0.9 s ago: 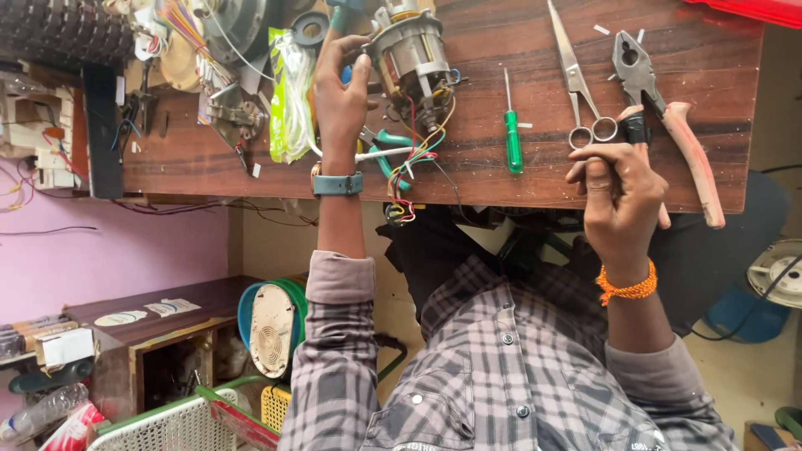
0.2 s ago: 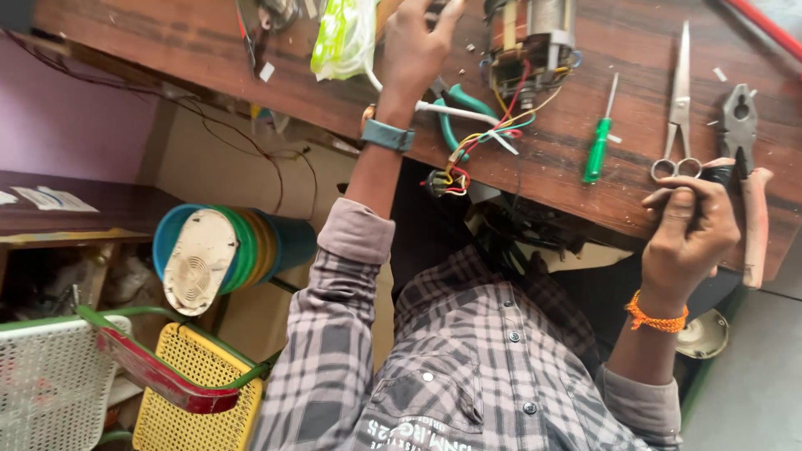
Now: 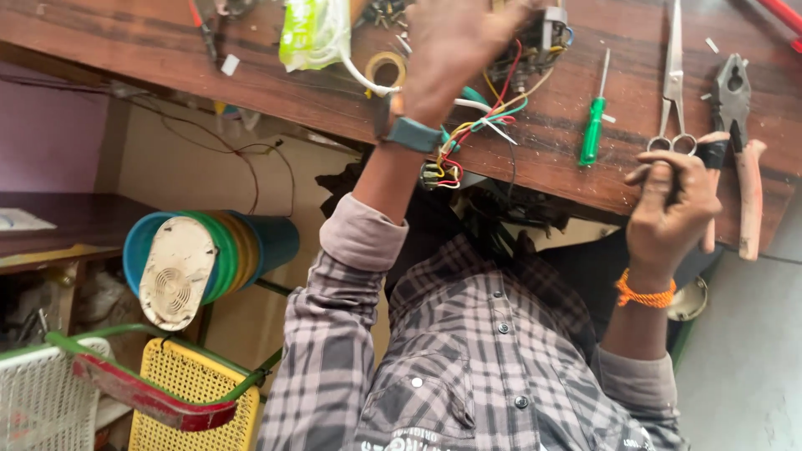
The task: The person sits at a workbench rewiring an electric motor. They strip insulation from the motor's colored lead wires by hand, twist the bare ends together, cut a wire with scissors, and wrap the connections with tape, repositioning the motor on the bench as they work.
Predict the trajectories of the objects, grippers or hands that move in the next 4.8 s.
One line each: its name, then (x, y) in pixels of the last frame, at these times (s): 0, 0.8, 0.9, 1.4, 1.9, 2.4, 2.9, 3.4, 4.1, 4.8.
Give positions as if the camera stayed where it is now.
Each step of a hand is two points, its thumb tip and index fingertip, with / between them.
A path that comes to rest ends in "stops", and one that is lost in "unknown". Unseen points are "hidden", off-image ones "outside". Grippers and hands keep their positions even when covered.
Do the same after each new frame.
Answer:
electric motor with colored lead wires: (529, 25) outside outside outside outside outside outside (554, 1) stops
left hand: (551, 27)/(514, 39) outside outside outside outside outside outside outside (353, 50)/(331, 31) (329, 69)/(341, 46)
right hand: (663, 161)/(644, 165) (652, 158)/(639, 157) (651, 157)/(639, 157) (652, 159)/(639, 159) (598, 71)/(587, 51) (587, 68)/(604, 45) (598, 50)/(614, 30) (596, 66)/(606, 44) (589, 66)/(606, 55) (586, 79)/(587, 62)

